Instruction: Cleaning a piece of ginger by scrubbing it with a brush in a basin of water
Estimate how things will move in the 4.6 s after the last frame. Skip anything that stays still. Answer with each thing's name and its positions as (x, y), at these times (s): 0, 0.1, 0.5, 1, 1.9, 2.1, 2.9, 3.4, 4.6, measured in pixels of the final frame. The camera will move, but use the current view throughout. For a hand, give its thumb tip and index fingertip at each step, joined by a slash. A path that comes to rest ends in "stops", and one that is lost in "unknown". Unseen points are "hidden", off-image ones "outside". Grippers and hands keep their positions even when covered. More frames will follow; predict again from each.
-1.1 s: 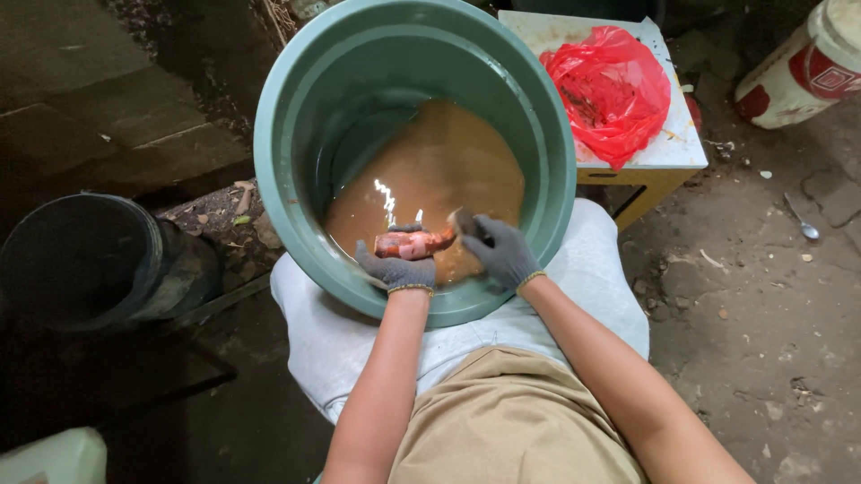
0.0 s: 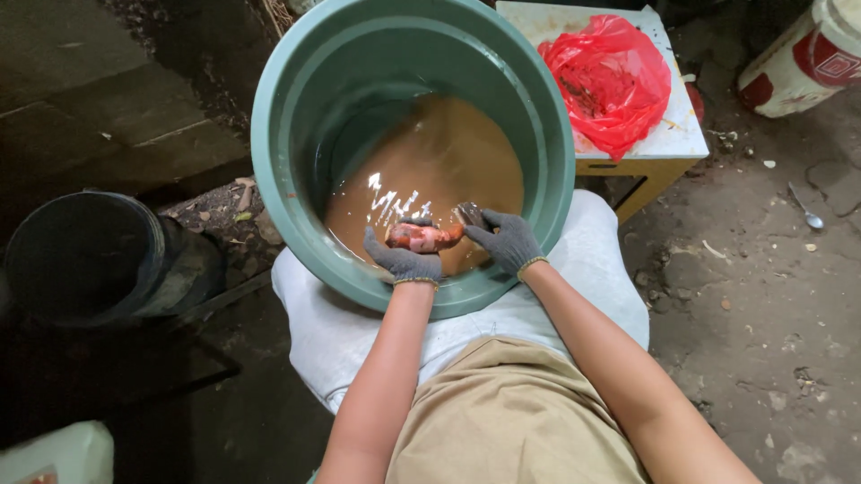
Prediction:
small dark scrub brush: (471, 218) (463, 224) (463, 224) (470, 225) (451, 221) (445, 229) (438, 234) (446, 229) (447, 237)
left hand: (362, 232)/(402, 228) (362, 232)/(400, 227) (361, 232)/(401, 224) (355, 233)/(389, 230) (389, 223)/(408, 238) (390, 226)/(412, 232) (401, 217)/(426, 224) (406, 226)/(425, 226) (412, 224)/(427, 226)
right hand: (464, 233)/(472, 221) (461, 237)/(467, 225) (459, 239)/(469, 222) (470, 235)/(481, 221) (448, 238)/(458, 215) (446, 245)/(452, 219) (441, 250)/(446, 223) (448, 244)/(452, 219) (445, 250)/(446, 241)

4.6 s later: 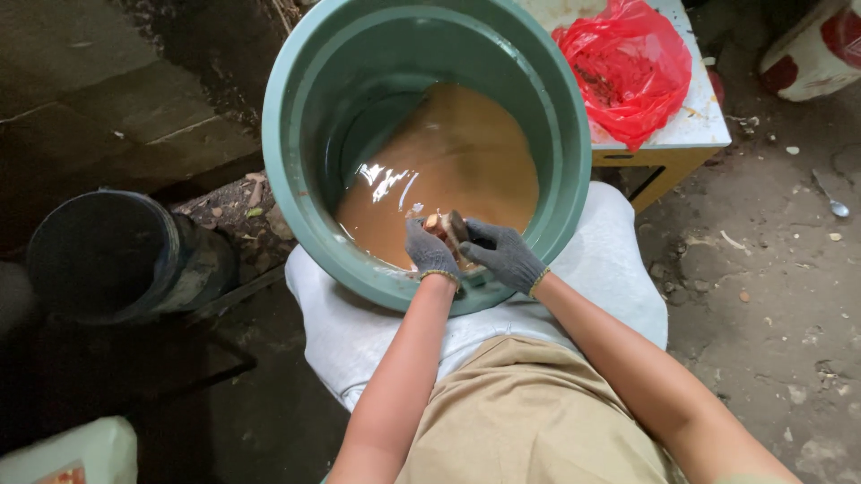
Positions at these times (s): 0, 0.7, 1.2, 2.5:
reddish piece of ginger: (441, 234) (453, 232) (449, 229) (473, 216)
small dark scrub brush: (457, 227) (469, 220) (467, 220) (486, 204)
left hand: (421, 214)/(437, 215) (458, 218)/(453, 224) (441, 213)/(457, 215) (487, 220)/(469, 207)
right hand: (456, 240)/(457, 231) (468, 238)/(474, 215) (468, 236)/(473, 215) (489, 215)/(492, 200)

